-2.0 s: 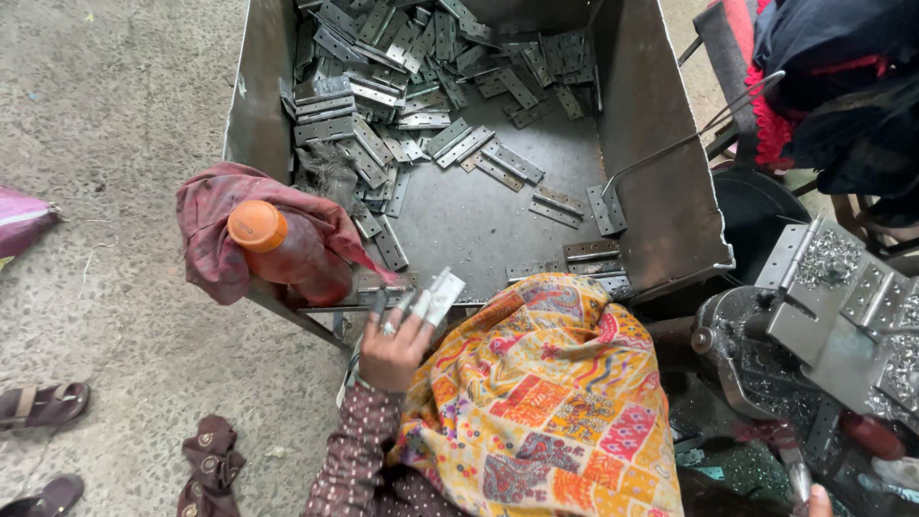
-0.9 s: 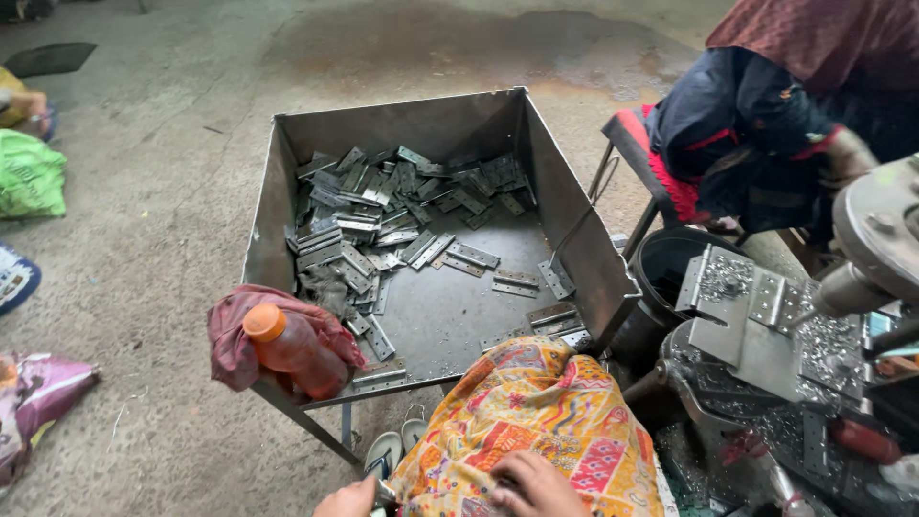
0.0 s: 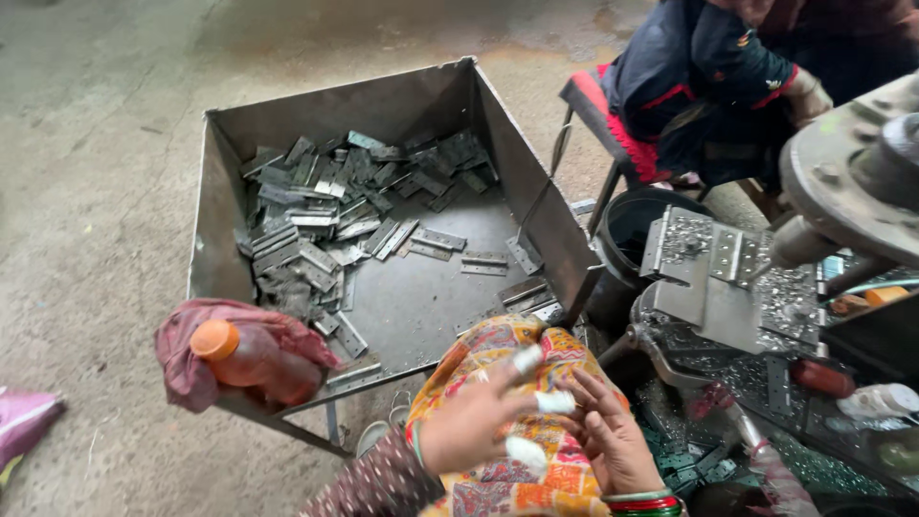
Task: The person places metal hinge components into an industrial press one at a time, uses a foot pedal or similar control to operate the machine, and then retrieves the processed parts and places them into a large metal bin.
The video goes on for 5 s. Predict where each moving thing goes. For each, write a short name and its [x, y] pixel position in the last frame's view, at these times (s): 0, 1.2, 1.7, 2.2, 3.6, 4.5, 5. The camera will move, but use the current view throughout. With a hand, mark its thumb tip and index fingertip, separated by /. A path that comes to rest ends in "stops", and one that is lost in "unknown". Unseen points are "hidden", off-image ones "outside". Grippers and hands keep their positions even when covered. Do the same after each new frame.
bent wire hook tool: [549, 181] [549, 181] [562, 103] hidden [307, 175] [384, 214] [384, 164]
left hand: [529, 449]/[550, 396] [495, 393]/[519, 380] [495, 388]/[524, 381] [427, 377]/[454, 360] [332, 204]/[328, 207] [386, 270]/[383, 262] [384, 197]/[383, 200]
right hand: [583, 415]/[571, 389] [575, 135]/[596, 84] [599, 93]/[611, 89] [490, 314]/[477, 291] [593, 224]/[601, 216] [588, 227]/[596, 218] [585, 224]/[593, 219]

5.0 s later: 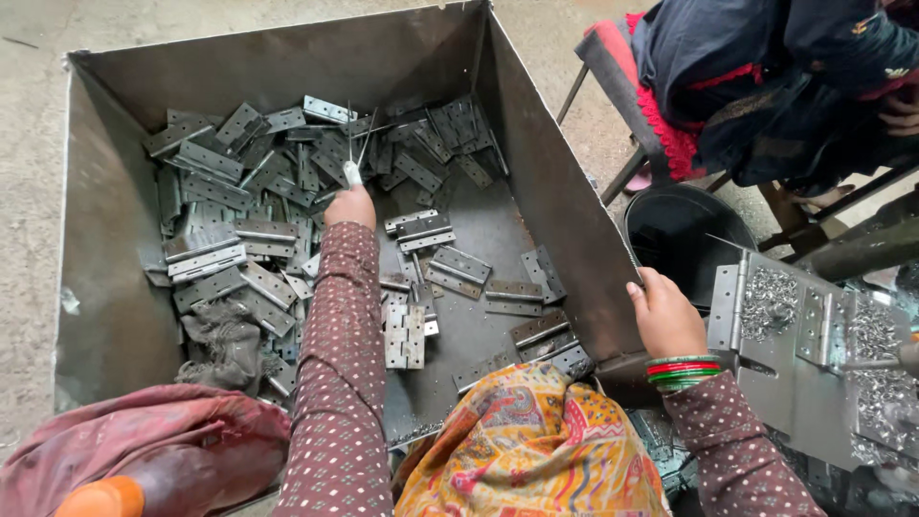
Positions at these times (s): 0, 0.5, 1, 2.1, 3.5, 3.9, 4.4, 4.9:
bent wire hook tool: [355, 148] [350, 300] [331, 158] [409, 159] [331, 204] [324, 180] [348, 315] [359, 384]
left hand: [356, 197]/[353, 198] [335, 378]/[337, 361] [342, 188]/[337, 190] [407, 236]/[401, 219] [325, 278]/[322, 269] [328, 224]/[316, 206] [337, 393]/[337, 362] [349, 511]/[350, 469]

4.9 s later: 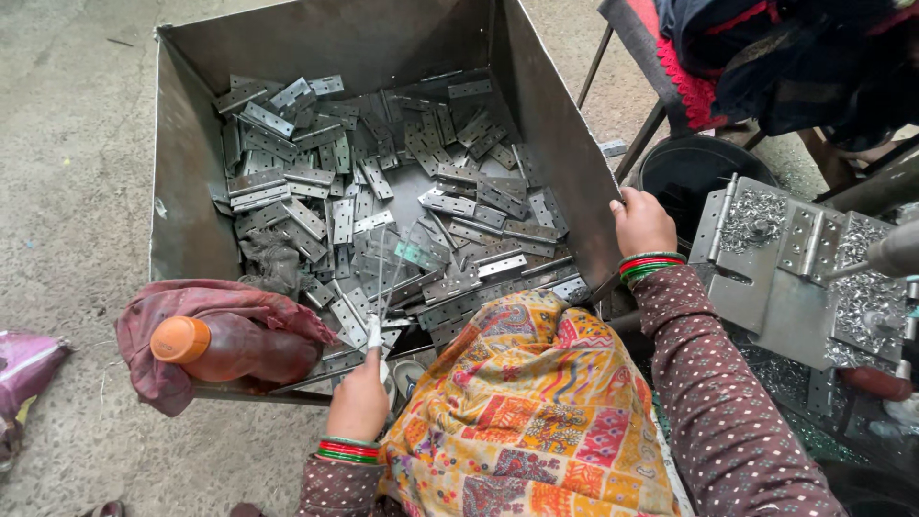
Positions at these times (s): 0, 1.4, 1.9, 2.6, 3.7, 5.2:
bent wire hook tool: [383, 284] [396, 315] [550, 128] [580, 137] stops
steel hinge: hidden hidden hidden hidden [424, 305] [747, 279]
left hand: [374, 377]/[375, 348] [388, 428]/[386, 388] [571, 181]/[548, 153] [339, 330]/[319, 319] [419, 334]/[413, 319] [739, 319]/[733, 302]
right hand: [614, 202]/[622, 193] [614, 200]/[623, 190] [607, 202]/[613, 193] [615, 202]/[624, 193] [608, 205]/[617, 196] [732, 437]/[765, 455]

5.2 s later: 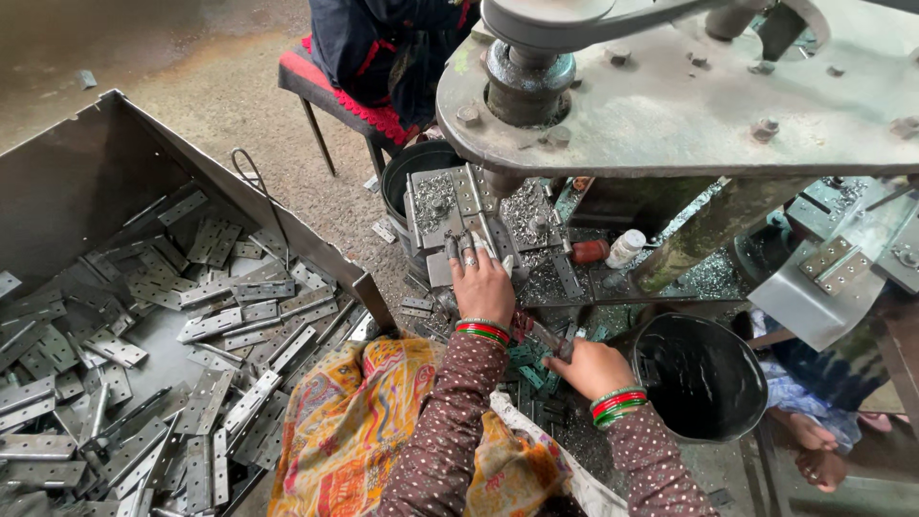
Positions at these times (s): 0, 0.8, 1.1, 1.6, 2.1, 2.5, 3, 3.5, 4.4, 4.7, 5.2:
steel hinge: [484, 240] [481, 234] [477, 230] [477, 225] [474, 209] [470, 199] [502, 268] [484, 246] [481, 240] [478, 234] [478, 225]
press lever handle: [551, 342] [547, 359] [552, 354] [547, 365] [547, 362] [546, 367] [548, 343] [547, 344] [548, 352] [548, 355] [550, 365]
left hand: [495, 273]/[487, 261] [492, 269]/[484, 257] [492, 266]/[484, 260] [486, 258]/[482, 257] [482, 248]/[478, 253] [478, 240]/[476, 243] [504, 307]/[499, 292] [484, 261]/[483, 241] [494, 270]/[486, 265] [493, 270]/[486, 264] [487, 254]/[482, 250]
right hand: [547, 361]/[576, 359] [537, 370]/[559, 372] [543, 366]/[565, 369] [540, 374]/[563, 374] [538, 371]/[562, 370] [537, 379]/[556, 377] [543, 359]/[572, 359] [541, 360]/[569, 363] [543, 369]/[567, 371] stops

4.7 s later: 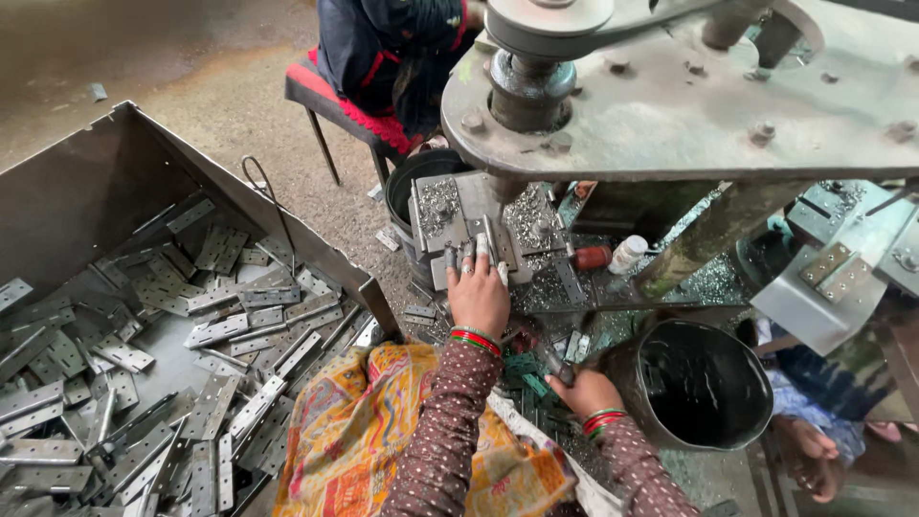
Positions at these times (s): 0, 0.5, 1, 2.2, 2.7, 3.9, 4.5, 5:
steel hinge: [484, 240] [484, 231] [478, 211] [477, 214] [477, 214] [477, 214] [477, 214] [475, 199]
steel hinge: hidden hidden hidden hidden [220, 377] [476, 277] [490, 257] [487, 243]
press lever handle: [553, 362] [555, 372] [554, 369] [573, 350] [574, 360] [556, 363] [557, 360] [562, 366]
left hand: [498, 276]/[491, 270] [493, 260]/[488, 256] [491, 258]/[487, 260] [242, 411]/[246, 402] [224, 401]/[214, 379] [480, 298]/[467, 273] [502, 292]/[496, 282] [504, 275]/[496, 269]
right hand: [549, 375]/[570, 376] [545, 378]/[569, 382] [545, 378]/[570, 382] [568, 366]/[595, 378] [570, 377]/[596, 382] [555, 379]/[584, 379] [554, 377]/[581, 377] [553, 379]/[578, 386]

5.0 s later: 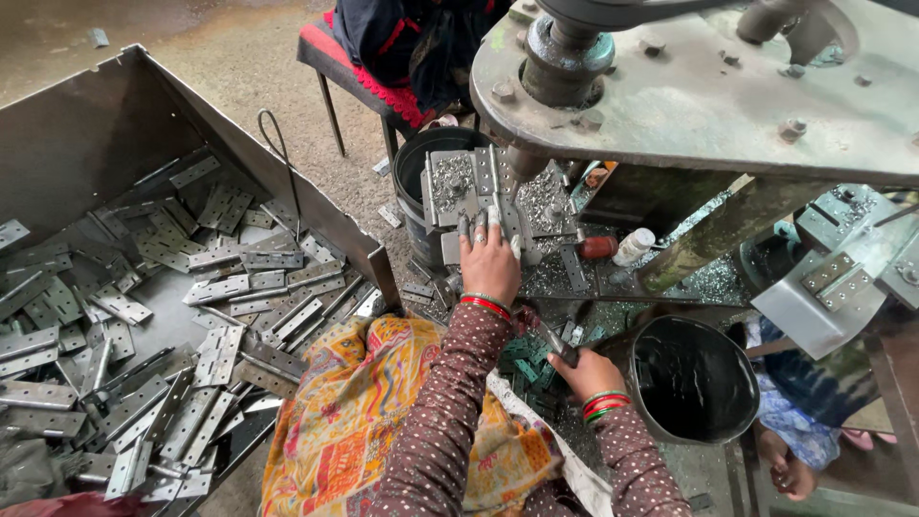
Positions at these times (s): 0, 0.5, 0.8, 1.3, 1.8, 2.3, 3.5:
steel hinge: [494, 220] [496, 218] [495, 221] [494, 205] [490, 188] [490, 184] [498, 248]
left hand: [509, 252]/[501, 246] [509, 254]/[504, 250] [507, 253]/[503, 248] [503, 237]/[500, 237] [496, 235]/[492, 238] [497, 223]/[495, 226] [500, 280]/[485, 260]

